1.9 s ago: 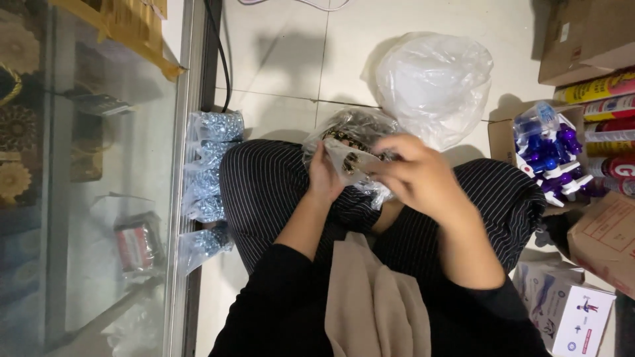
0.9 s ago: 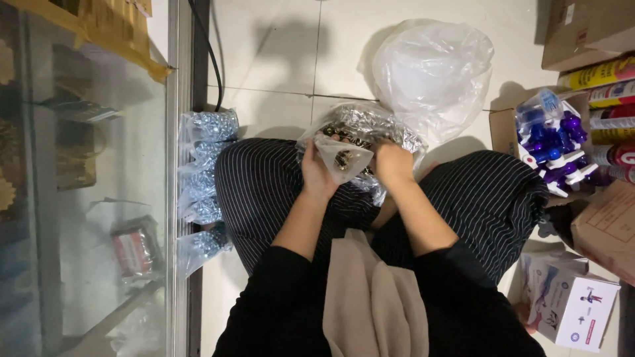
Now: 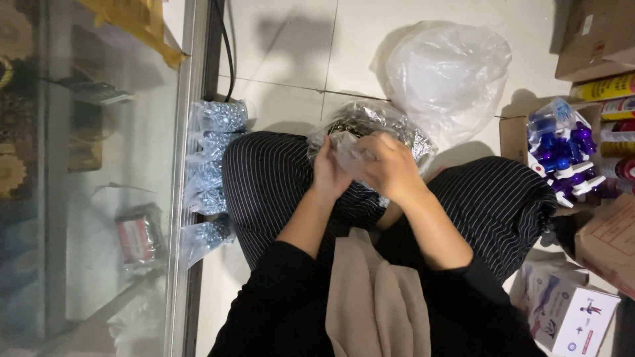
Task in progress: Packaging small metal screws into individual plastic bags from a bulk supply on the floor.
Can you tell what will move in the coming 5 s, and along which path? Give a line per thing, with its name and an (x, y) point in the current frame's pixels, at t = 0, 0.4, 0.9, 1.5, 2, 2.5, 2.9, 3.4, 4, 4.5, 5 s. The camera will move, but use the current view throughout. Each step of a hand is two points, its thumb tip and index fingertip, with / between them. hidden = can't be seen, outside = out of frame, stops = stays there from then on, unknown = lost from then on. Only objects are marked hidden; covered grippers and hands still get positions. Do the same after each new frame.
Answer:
left hand: (331, 135)/(348, 133) (332, 131)/(349, 131) (327, 132)/(339, 132) (316, 132)/(327, 128) (320, 133)/(330, 128) (323, 132)/(336, 129) (330, 130)/(345, 126) (329, 127)/(352, 129) (316, 128)/(334, 121) (319, 126)/(331, 124) (324, 130)/(339, 126)
right hand: (360, 164)/(368, 167) (371, 166)/(368, 161) (384, 152)/(376, 143) (368, 165)/(364, 157) (405, 158)/(406, 149) (361, 161)/(360, 156) (379, 159)/(371, 164) (404, 125)/(395, 117) (364, 164)/(367, 163) (395, 156)/(391, 153) (355, 151)/(363, 155)

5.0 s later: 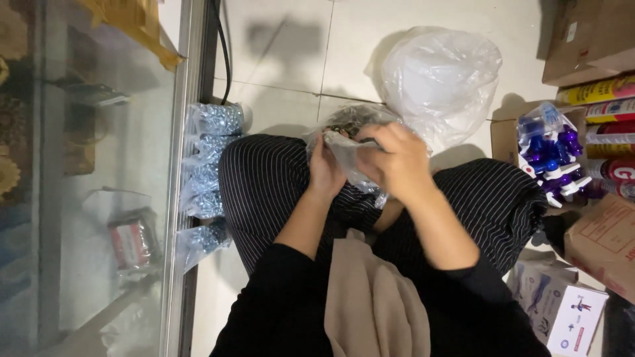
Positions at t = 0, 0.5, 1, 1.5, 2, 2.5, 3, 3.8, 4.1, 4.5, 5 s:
small clear plastic bag: (345, 159) (355, 160) (331, 153) (339, 156) (349, 159) (348, 157) (350, 159) (334, 155) (336, 156) (338, 154) (346, 155)
right hand: (354, 152)/(361, 155) (377, 171)/(376, 160) (378, 157)/(372, 150) (364, 161)/(364, 157) (417, 156)/(422, 150) (365, 156)/(367, 157) (385, 160)/(371, 151) (365, 149)/(369, 139) (361, 149)/(362, 146) (404, 142)/(404, 140) (359, 150)/(363, 152)

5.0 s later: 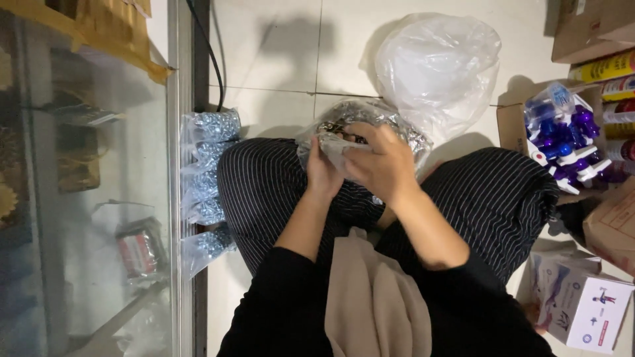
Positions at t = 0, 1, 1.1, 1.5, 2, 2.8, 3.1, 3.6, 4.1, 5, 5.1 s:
small clear plastic bag: (337, 157) (324, 153) (325, 154) (331, 155) (340, 157) (353, 154) (348, 157) (327, 157) (334, 157) (348, 156) (344, 156)
left hand: (316, 131)/(337, 127) (303, 136)/(320, 125) (303, 138)/(322, 127) (304, 138)/(327, 130) (316, 136)/(342, 133) (321, 135)/(335, 127) (320, 132)/(332, 127) (299, 136)/(324, 128) (305, 137)/(330, 132) (317, 133)/(332, 128) (319, 126)/(327, 126)
right hand: (344, 153)/(349, 154) (358, 145)/(361, 137) (357, 138)/(362, 133) (382, 130)/(382, 127) (348, 155)/(347, 155) (372, 163)/(371, 153) (381, 161)/(366, 142) (353, 158)/(355, 154) (393, 132)/(388, 129) (371, 167)/(365, 155) (372, 170)/(364, 157)

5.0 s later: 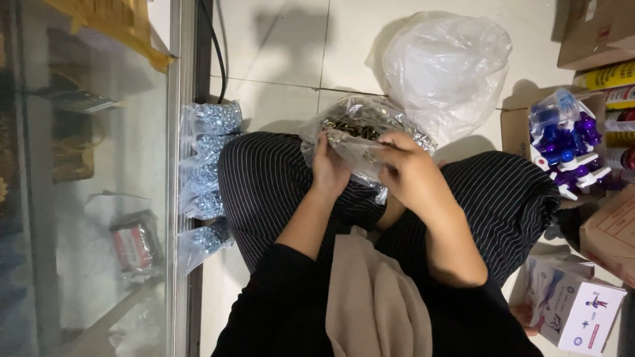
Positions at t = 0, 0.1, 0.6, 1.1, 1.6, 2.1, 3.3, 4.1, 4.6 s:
small clear plastic bag: (354, 156) (351, 155) (326, 150) (331, 151) (334, 153) stops
left hand: (323, 131)/(337, 125) (325, 123)/(333, 123) (301, 133)/(325, 125) (304, 131)/(330, 123) (308, 132)/(318, 124) (309, 133)/(323, 125) (315, 131)/(330, 125) (311, 133)/(328, 125) (310, 133)/(324, 128)
right hand: (381, 168)/(375, 156) (382, 172)/(374, 158) (359, 149)/(360, 142) (360, 157)/(359, 152) (366, 150)/(365, 138) (365, 146)/(365, 144) (359, 153)/(354, 153) (415, 125)/(406, 118) (360, 153)/(356, 138)

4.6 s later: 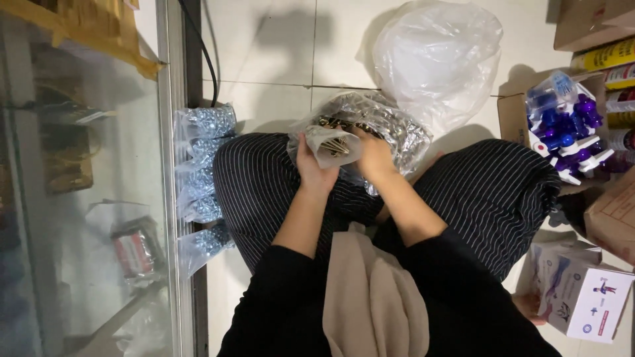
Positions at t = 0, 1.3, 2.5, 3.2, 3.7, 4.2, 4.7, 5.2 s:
right hand: (354, 149)/(349, 133) (362, 156)/(357, 148) (393, 144)/(403, 139) (359, 164)/(359, 156) (390, 127)/(378, 120) (381, 153)/(375, 148) (384, 171)/(385, 157) (366, 150)/(365, 144)

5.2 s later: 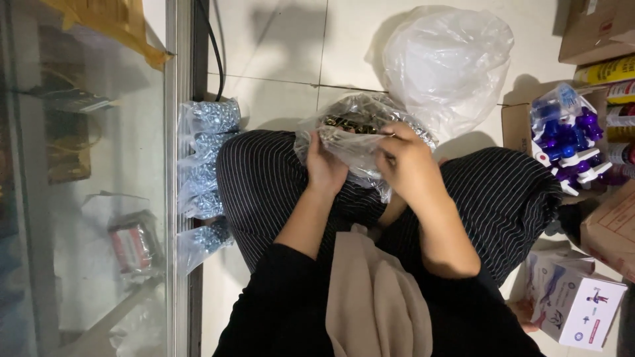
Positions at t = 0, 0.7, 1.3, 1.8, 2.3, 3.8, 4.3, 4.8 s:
small clear plastic bag: (351, 153) (341, 152) (344, 151) (340, 148) (342, 153) (186, 261) (182, 265) (186, 271)
left hand: (313, 127)/(330, 122) (306, 131)/(328, 122) (309, 130)/(322, 120) (310, 126)/(326, 119) (309, 130)/(332, 123) (219, 252)/(200, 252) (194, 258)/(199, 261) (239, 229)/(243, 225)
right hand: (378, 154)/(377, 148) (377, 154)/(375, 145) (406, 158)/(405, 156) (366, 151)/(364, 148) (340, 191)/(353, 124) (192, 246)/(191, 253) (194, 250)/(168, 246) (273, 191)/(268, 189)

